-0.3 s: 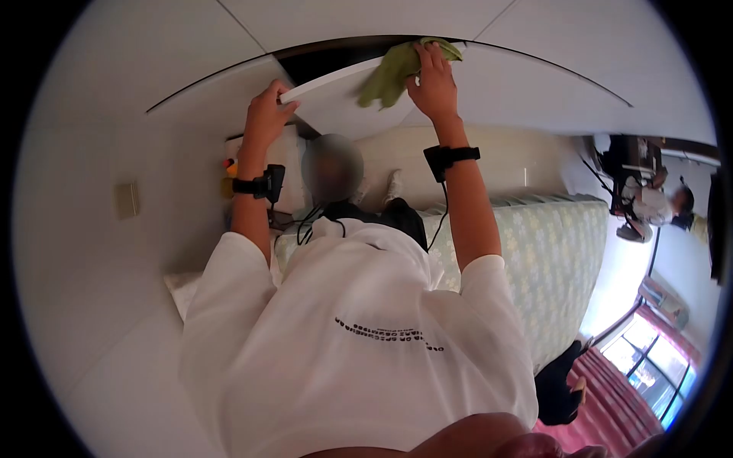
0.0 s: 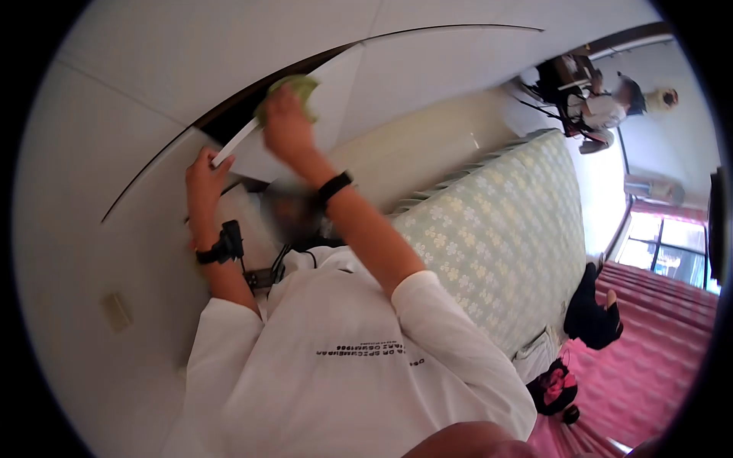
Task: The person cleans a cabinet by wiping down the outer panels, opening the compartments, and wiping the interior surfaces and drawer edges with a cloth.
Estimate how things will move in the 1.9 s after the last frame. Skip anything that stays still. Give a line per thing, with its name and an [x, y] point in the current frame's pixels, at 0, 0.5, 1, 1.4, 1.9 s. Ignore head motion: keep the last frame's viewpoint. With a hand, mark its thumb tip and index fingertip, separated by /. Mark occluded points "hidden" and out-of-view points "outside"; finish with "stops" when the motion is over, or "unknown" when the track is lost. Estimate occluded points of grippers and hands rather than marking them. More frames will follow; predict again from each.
green cleaning cloth: [289, 97] [354, 69] [270, 95] [313, 83] [337, 1]
white cabinet door: [298, 121] [290, 134] [277, 123] [278, 122] [251, 124]
left hand: [231, 159]/[215, 160] [215, 154]/[218, 155] [203, 135]/[206, 151] [210, 137]/[213, 142] [171, 120]/[168, 107]
right hand: [274, 121]/[276, 94] [335, 79]/[330, 55] [269, 117]/[266, 89] [303, 100]/[290, 77] outside

